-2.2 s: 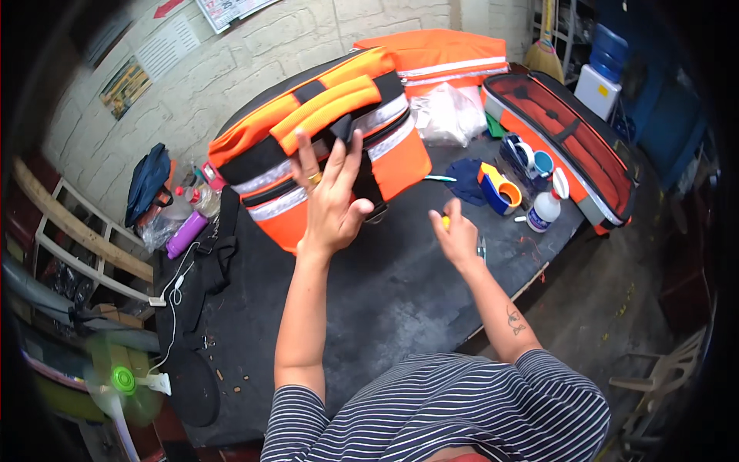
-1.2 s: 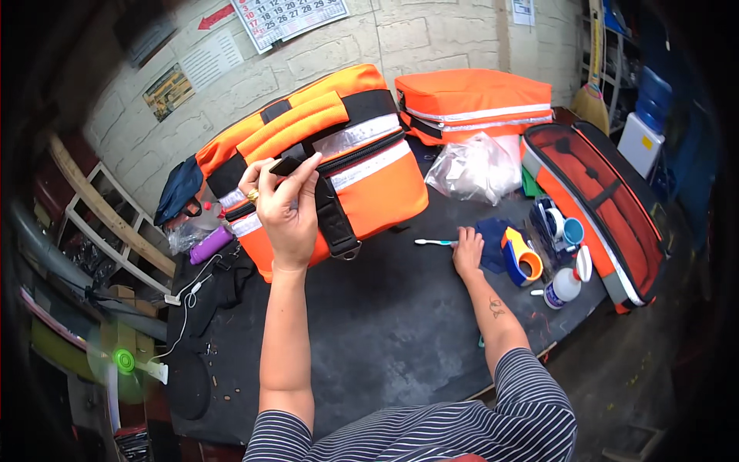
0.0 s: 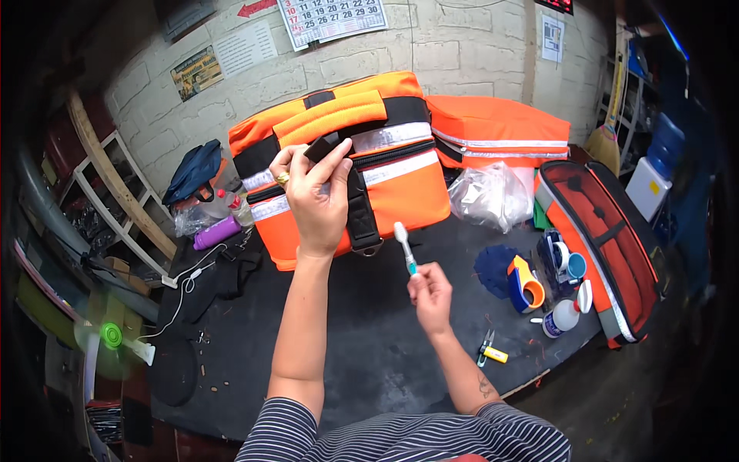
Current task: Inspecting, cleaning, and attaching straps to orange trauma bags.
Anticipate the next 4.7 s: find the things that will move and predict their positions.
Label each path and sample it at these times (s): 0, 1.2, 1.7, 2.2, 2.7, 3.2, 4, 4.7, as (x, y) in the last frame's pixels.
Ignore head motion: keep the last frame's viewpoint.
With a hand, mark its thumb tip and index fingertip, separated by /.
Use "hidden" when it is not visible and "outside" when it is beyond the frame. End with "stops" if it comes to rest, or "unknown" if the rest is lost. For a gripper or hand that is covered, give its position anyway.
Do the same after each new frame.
large orange trauma bag with black panel: (339, 169) (333, 176) (337, 179) (335, 188) (336, 191) (337, 191) (337, 191) (348, 208)
white and teal toothbrush: (409, 256) (504, 216) (483, 282) stops
yellow lighter: (495, 355) hidden (483, 353) (491, 339) (498, 325) (504, 312) stops
teal thread snips: (485, 348) hidden (484, 344) (487, 311) (487, 317) (476, 205) (434, 162) (477, 291)
left hand: (350, 164)/(349, 145) (338, 178)/(334, 158) (343, 180)/(340, 160) (345, 191)/(340, 172) (345, 192)/(340, 172) (346, 191)/(341, 172) (344, 191)/(339, 173) (359, 229)/(354, 211)
right hand: (419, 269)/(419, 274) (504, 228)/(504, 234) (476, 365)/(493, 339) (487, 306)/(497, 299) (485, 317)/(494, 304) (485, 209)/(482, 195) (455, 175)/(449, 166) (500, 241)/(504, 225)

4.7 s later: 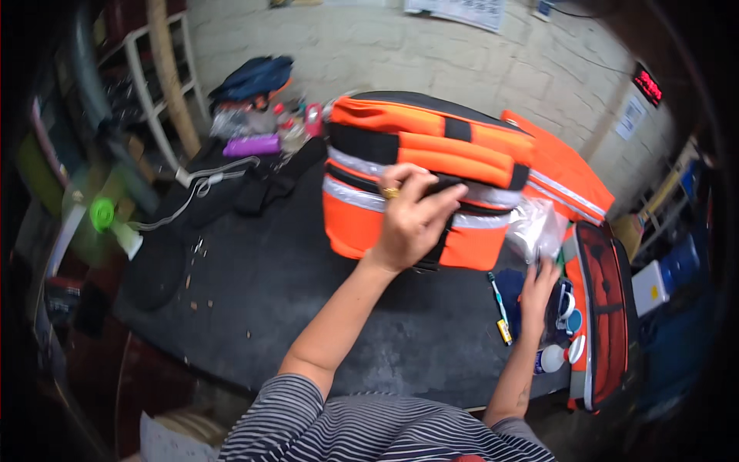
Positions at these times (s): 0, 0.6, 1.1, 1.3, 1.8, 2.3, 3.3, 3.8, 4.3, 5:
large orange trauma bag with black panel: (425, 180) (400, 228) (419, 218) (458, 209) (476, 228) (472, 232) (476, 231) (480, 226) (489, 230) (472, 229)
yellow lighter: (505, 331) (505, 331) (505, 331) (505, 331) (505, 331) (505, 331) (505, 331) (505, 331) (505, 331) (527, 323)
teal thread snips: (503, 305) (479, 356) stops
left hand: (448, 208)/(458, 191) (364, 335)/(362, 320) (356, 252)/(370, 260) (382, 215)/(386, 224) (438, 196)/(417, 182) (397, 211)/(399, 195) (400, 295)/(427, 248) (402, 292)/(433, 243) (422, 306)/(454, 232) (492, 321)/(519, 285)
right hand: (531, 269)/(539, 257) (504, 291)/(511, 284) (509, 257)/(511, 255) (528, 274)/(515, 272) (520, 247)/(525, 224) (533, 265)/(536, 251) (485, 330)/(514, 271) (484, 328)/(505, 284) (506, 328)/(520, 316) (522, 325)/(522, 323)

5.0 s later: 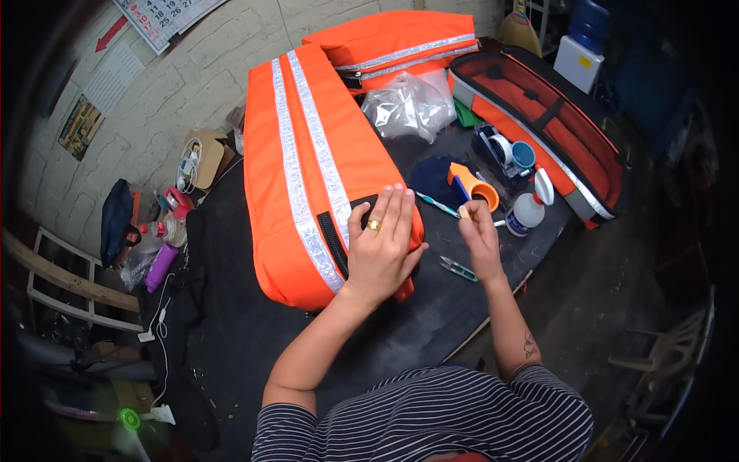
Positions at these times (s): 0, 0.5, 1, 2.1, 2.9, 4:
yellow lighter: (464, 214) (455, 230) (435, 240) (454, 226) (451, 228) (465, 237)
left hand: (422, 246)/(410, 193) (413, 245)/(414, 194) (420, 237)/(412, 193) (426, 231)/(419, 180) (429, 231)/(423, 181) (431, 235)/(433, 215)
right hand: (464, 217)/(464, 213) (451, 231)/(449, 222) (445, 252)/(446, 227) (431, 222)/(438, 212) (437, 227)/(448, 222) (453, 233)/(469, 228)

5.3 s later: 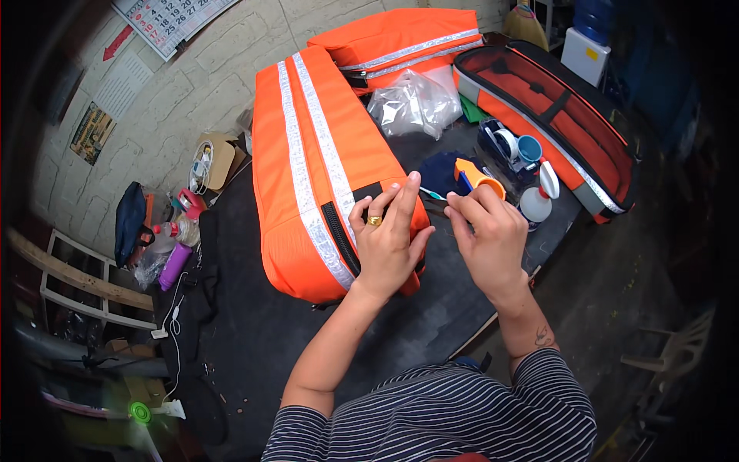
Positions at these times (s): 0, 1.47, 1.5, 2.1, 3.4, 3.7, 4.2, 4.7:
large orange trauma bag with black panel: (330, 179) (330, 187) (325, 193) (321, 250) (336, 254) (334, 251) (337, 247) (332, 249)
left hand: (429, 230)/(414, 175) (266, 235)/(271, 246) (275, 233)/(278, 245) (216, 308)/(222, 297) (273, 265)/(280, 259) (262, 270)/(271, 267) (257, 246)/(263, 248) (251, 250)/(251, 249)
right hand: (452, 212)/(456, 199) (445, 221)/(412, 207) (448, 230)/(412, 215) (469, 253)/(461, 261) (371, 209)/(369, 171) (370, 196)/(379, 175) (343, 169)/(359, 161) (390, 166)/(391, 162)

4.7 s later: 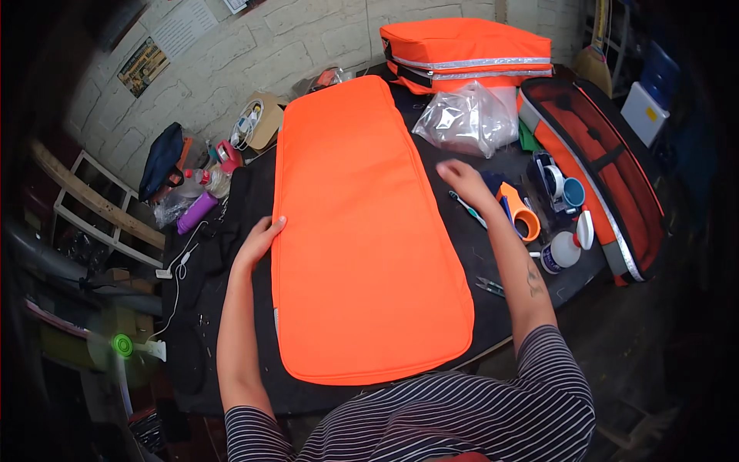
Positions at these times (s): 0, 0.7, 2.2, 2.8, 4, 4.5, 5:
large orange trauma bag with black panel: (364, 237) hidden (349, 242) (354, 250) (353, 247) hidden hidden
white and teal toothbrush: (469, 209) (444, 151) (398, 274) (403, 233) (400, 273) (393, 242) (396, 192)
right hand: (442, 173)/(444, 169) (466, 151)/(460, 148) (410, 214)/(418, 193) (428, 213)/(436, 199) (411, 222)/(414, 209) (413, 225)/(415, 213) (422, 171)/(422, 165)

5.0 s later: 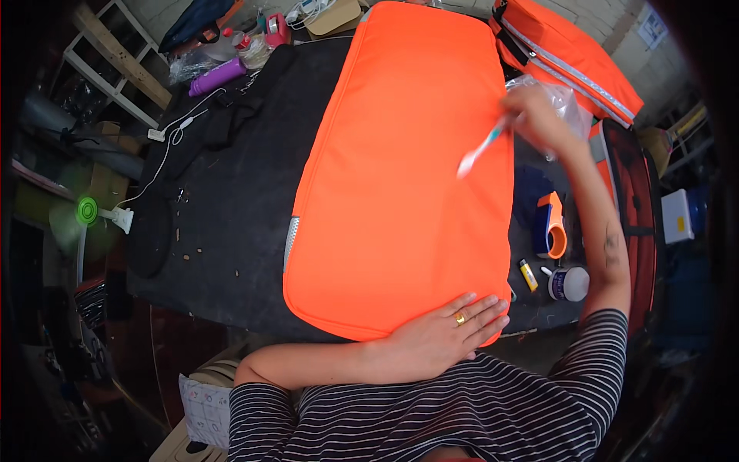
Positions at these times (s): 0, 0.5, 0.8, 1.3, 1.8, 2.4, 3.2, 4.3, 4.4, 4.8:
white and teal toothbrush: (485, 144) (480, 146) (463, 162) (470, 159) (446, 228) (472, 170) (477, 155) (490, 109) (574, 112) (522, 240)
right hand: (499, 136)/(501, 129) (481, 140)/(486, 131) (481, 130)/(487, 119) (476, 143)/(482, 129) (468, 181)/(474, 169) (480, 162)/(488, 154) (486, 148)/(493, 141) (528, 100)/(531, 101) (579, 155)/(583, 143) (526, 258)/(534, 247)

